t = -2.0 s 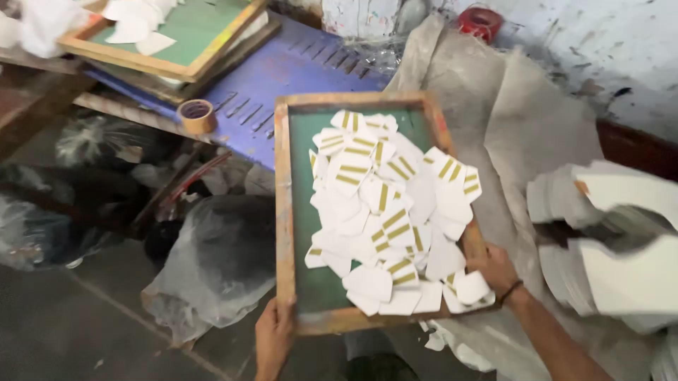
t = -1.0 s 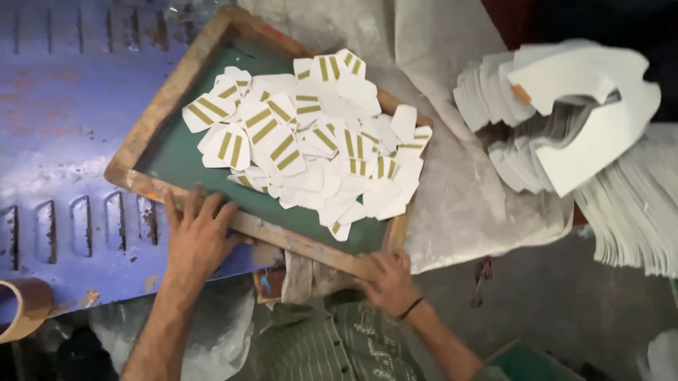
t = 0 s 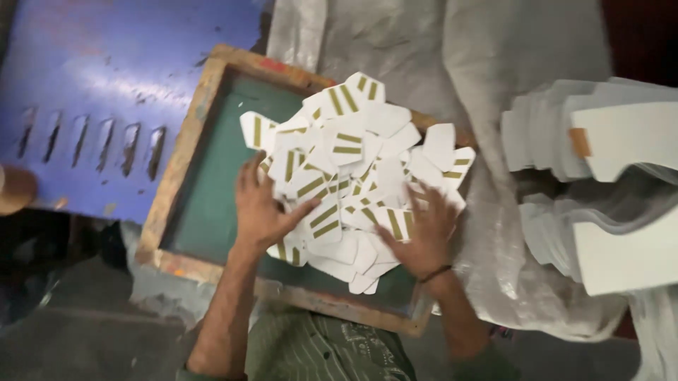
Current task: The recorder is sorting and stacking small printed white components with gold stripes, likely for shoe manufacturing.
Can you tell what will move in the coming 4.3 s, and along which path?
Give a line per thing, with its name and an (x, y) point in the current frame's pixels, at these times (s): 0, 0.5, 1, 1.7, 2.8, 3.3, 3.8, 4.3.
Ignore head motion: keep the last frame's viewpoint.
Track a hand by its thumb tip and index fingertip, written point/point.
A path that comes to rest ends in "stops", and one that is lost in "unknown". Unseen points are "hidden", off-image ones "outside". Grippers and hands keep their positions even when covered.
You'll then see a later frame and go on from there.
loose pile of white gold-striped pieces: (355, 182) (359, 183) (344, 205) stops
thick stack of white gold-striped pieces: hidden hidden (255, 303) (276, 319) (263, 314) (316, 245) (252, 296) (254, 308)
left hand: (319, 208)/(291, 168) (255, 246)/(236, 224) (247, 310)/(271, 263) (265, 293)/(281, 276) (240, 290)/(264, 266) (307, 235)/(321, 222) (233, 272)/(250, 257) (252, 290)/(249, 259)
right hand: (377, 230)/(408, 187) (341, 233)/(339, 204) (347, 258)/(320, 238) (300, 288)/(302, 276) (301, 152)/(299, 126) (333, 141)/(329, 132) (307, 233)/(298, 213) (318, 232)/(310, 227)

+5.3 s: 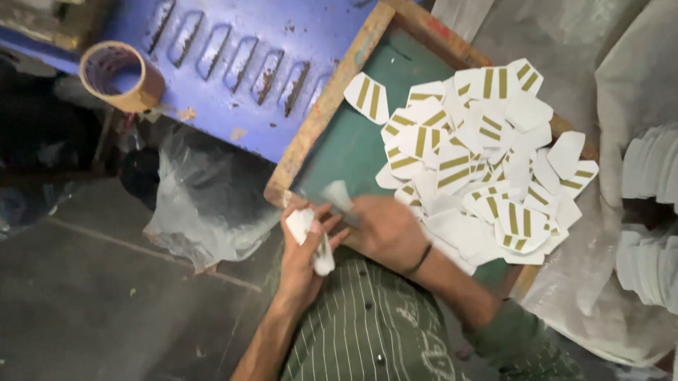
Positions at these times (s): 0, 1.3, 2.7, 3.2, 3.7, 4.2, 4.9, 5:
thick stack of white gold-striped pieces: (312, 239) (312, 232) (322, 230) (328, 238) (324, 241) (323, 237) (343, 246) (335, 241)
left hand: (306, 220)/(305, 200) (313, 215)/(309, 194) (303, 216)/(307, 194) (332, 224)/(326, 199) (333, 230)/(322, 201) (334, 232)/(323, 201) (328, 217)/(345, 201) (324, 214)/(339, 196)
right hand: (355, 233)/(345, 216) (391, 179)/(402, 124) (385, 167)/(396, 151) unknown

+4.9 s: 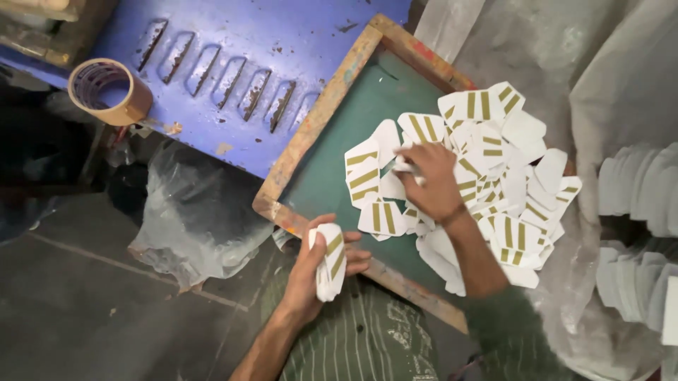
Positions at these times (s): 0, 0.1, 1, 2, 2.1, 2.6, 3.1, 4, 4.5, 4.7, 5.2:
thick stack of white gold-striped pieces: (328, 260) (320, 255) (319, 251) (310, 257) (314, 259) (309, 260) (303, 260) (300, 265) (305, 259) (313, 249) (347, 269)
left hand: (313, 231)/(331, 215) (309, 228)/(325, 210) (311, 234)/(315, 207) (299, 231)/(314, 216) (303, 232)/(319, 219) (316, 246)/(317, 218) (324, 265)/(310, 224) (332, 258)/(296, 218) (299, 239)/(325, 224) (298, 231)/(323, 218) (340, 250)/(364, 229)
right hand: (397, 176)/(398, 149) (402, 203)/(406, 188) (355, 248)/(349, 225) (388, 226)/(383, 210) (393, 219)/(391, 205) (377, 241)/(377, 232) (391, 198)/(384, 190) (364, 223)/(357, 217) (375, 212)/(370, 193) (355, 263)/(342, 245) (450, 223)/(464, 190)

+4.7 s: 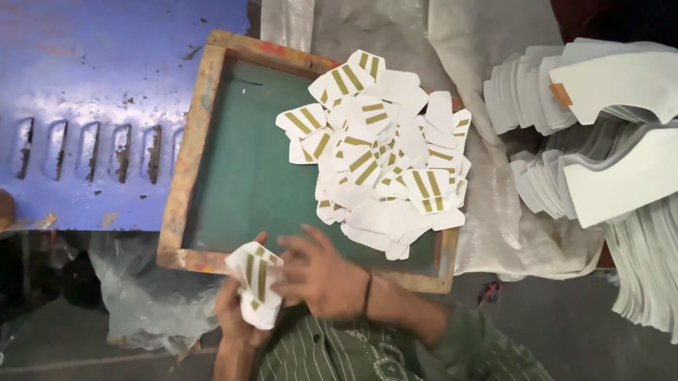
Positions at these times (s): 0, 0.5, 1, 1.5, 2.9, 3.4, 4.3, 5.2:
thick stack of white gold-striped pieces: (257, 284) (296, 288) (257, 311) (225, 331) (288, 304) (285, 300) (261, 304) (262, 291)
left hand: (239, 271)/(266, 246) (278, 275)/(303, 242) (228, 296)/(258, 259) (214, 325)/(229, 277) (281, 290)/(277, 264) (276, 290)/(273, 263) (247, 291)/(263, 268) (250, 279)/(273, 259)
right hand: (300, 281)/(277, 271) (394, 197)/(392, 162) (322, 248)/(285, 220) (317, 145)/(308, 130) (325, 285)/(308, 287) (315, 282)/(301, 264) (277, 221)/(266, 205) (291, 283)/(276, 275)

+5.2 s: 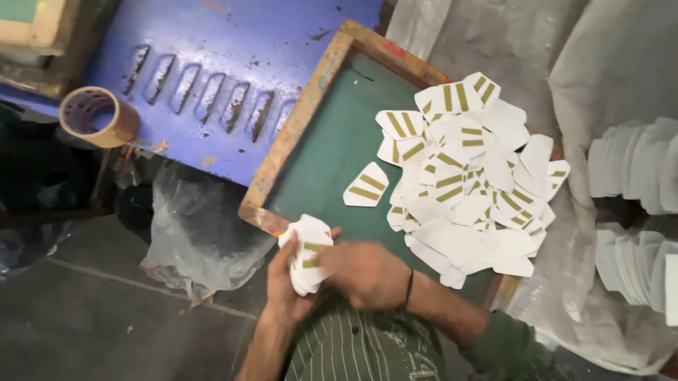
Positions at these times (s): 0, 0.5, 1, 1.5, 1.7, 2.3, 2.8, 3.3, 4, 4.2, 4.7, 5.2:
thick stack of white gold-striped pieces: (307, 253) (307, 257) (302, 262) (304, 258) (295, 261) (292, 266) (290, 272) (303, 261) (331, 226) (329, 212) (329, 202) (361, 65)
left hand: (298, 239)/(320, 230) (299, 239)/(323, 230) (296, 246)/(316, 230) (298, 247)/(315, 226) (302, 253)/(297, 221) (299, 258)/(294, 230) (289, 262)/(288, 236) (310, 252)/(298, 224) (349, 242)/(304, 184) (356, 248)/(302, 174) (366, 240)/(306, 171) (331, 254)/(265, 195)
right hand: (339, 254)/(330, 241) (363, 210)/(355, 201) (373, 173)/(369, 160) (340, 219)/(339, 200) (375, 197)/(378, 207) (314, 287)/(308, 259) (386, 185)/(379, 164) (330, 260)/(321, 247) (354, 239)/(350, 208) (357, 229)/(343, 182) (351, 221)/(346, 173) (370, 80)/(381, 59)

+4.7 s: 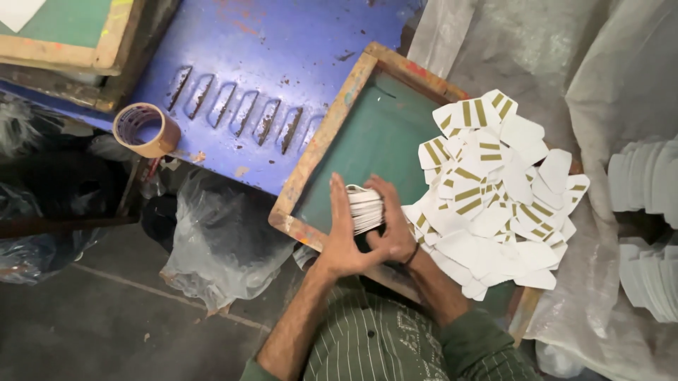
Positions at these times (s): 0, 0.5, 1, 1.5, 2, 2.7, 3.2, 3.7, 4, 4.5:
thick stack of white gold-striped pieces: (363, 208) (392, 81) (422, 100) stops
thin stack of white gold-striped pieces: hidden hidden hidden hidden (418, 211) (377, 265) (375, 287) (402, 308) (399, 307) (407, 309)
left hand: (391, 248)/(335, 180) (360, 260)/(298, 201) (332, 263)/(278, 213) (362, 249)/(343, 195) (368, 272)/(358, 230) (364, 230)/(383, 225) (366, 264)/(366, 243) (410, 284)/(413, 266) (404, 284)/(407, 268) (401, 278)/(415, 259)
right hand: (376, 229)/(372, 183) (393, 95)/(404, 75) (414, 74)/(451, 29) (544, 182)/(560, 155) (425, 234)/(424, 217) (428, 241)/(441, 220) (401, 308)/(403, 284) (464, 321)/(456, 305) (457, 255)/(457, 246) (446, 328)/(433, 313)

